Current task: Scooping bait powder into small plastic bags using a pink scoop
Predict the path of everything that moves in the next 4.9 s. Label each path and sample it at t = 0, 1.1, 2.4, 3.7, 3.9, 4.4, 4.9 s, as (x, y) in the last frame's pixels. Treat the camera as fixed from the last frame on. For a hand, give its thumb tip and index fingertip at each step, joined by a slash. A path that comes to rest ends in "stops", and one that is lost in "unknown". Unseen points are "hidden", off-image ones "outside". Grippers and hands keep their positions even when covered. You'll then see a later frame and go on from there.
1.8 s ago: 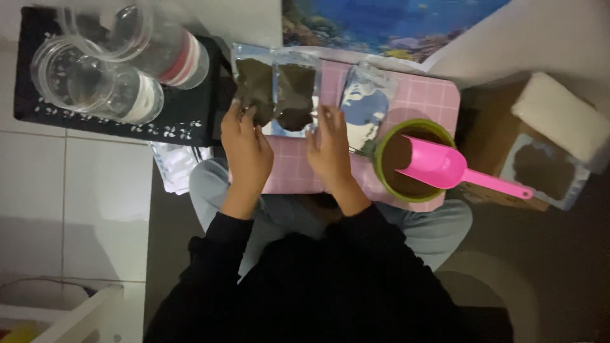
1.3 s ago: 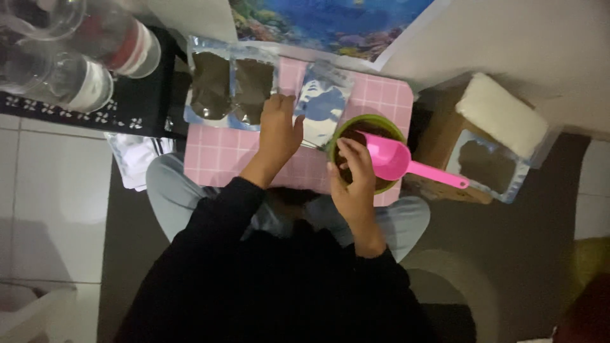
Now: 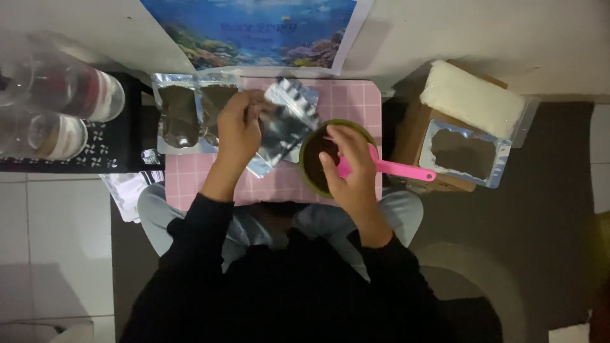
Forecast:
small silver foil zip bag: (284, 122) (300, 124) (292, 137) (310, 144) (321, 149) (313, 154) (292, 148)
left hand: (259, 107)/(270, 101) (304, 153)/(297, 137) (296, 159)/(293, 163) (269, 132)/(256, 120) (325, 188)/(311, 109) (319, 174)/(321, 130) (298, 172)/(294, 116)
right hand: (321, 152)/(327, 126) (300, 162)/(303, 142) (301, 157)/(296, 148) (324, 148)/(327, 141) (328, 144)/(325, 136) (332, 159)/(327, 145) (388, 177)/(390, 153)

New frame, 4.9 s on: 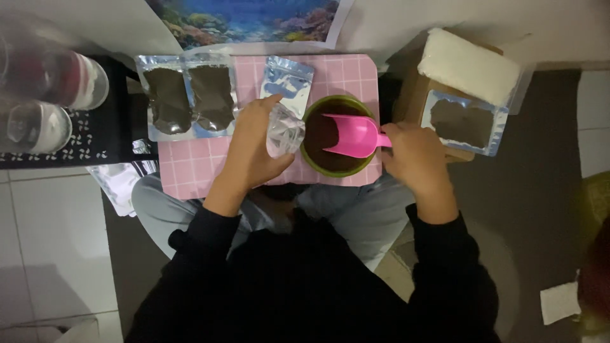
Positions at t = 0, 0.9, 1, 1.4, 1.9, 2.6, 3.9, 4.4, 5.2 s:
pink plastic scoop: (358, 136) (370, 143) (373, 139) (379, 130) (375, 140) stops
small silver foil zip bag: (283, 131) (287, 131) (289, 131) (292, 132) (300, 136) stops
left hand: (292, 155)/(282, 97) (297, 157)/(286, 92) (298, 158)/(287, 92) (295, 157)/(297, 102) (303, 157)/(308, 100) (307, 160)/(312, 104) (308, 156)/(313, 103) stops
right hand: (383, 154)/(383, 129) (394, 167)/(398, 157) (397, 167)/(402, 160) (403, 158)/(408, 152) (415, 154)/(422, 144) (418, 153)/(418, 145) stops

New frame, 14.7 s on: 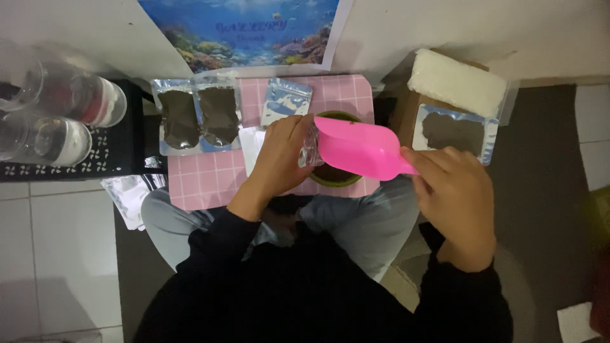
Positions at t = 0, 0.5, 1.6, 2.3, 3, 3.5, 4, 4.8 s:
pink plastic scoop: (364, 150) (384, 153) (368, 156) (375, 151) (372, 145) (367, 148) stops
small silver foil zip bag: (309, 145) (291, 144) (290, 143) (293, 143) (296, 146) stops
left hand: (316, 162)/(315, 116) (299, 160)/(289, 115) (299, 161)/(290, 111) (302, 159)/(295, 111) (302, 162)/(300, 115) (305, 169)/(310, 116) stops
right hand: (417, 173)/(403, 150) (419, 178)/(416, 153) (401, 180)/(399, 163) (402, 177)/(408, 165) (411, 161)/(416, 152) (413, 156)/(408, 145) stops

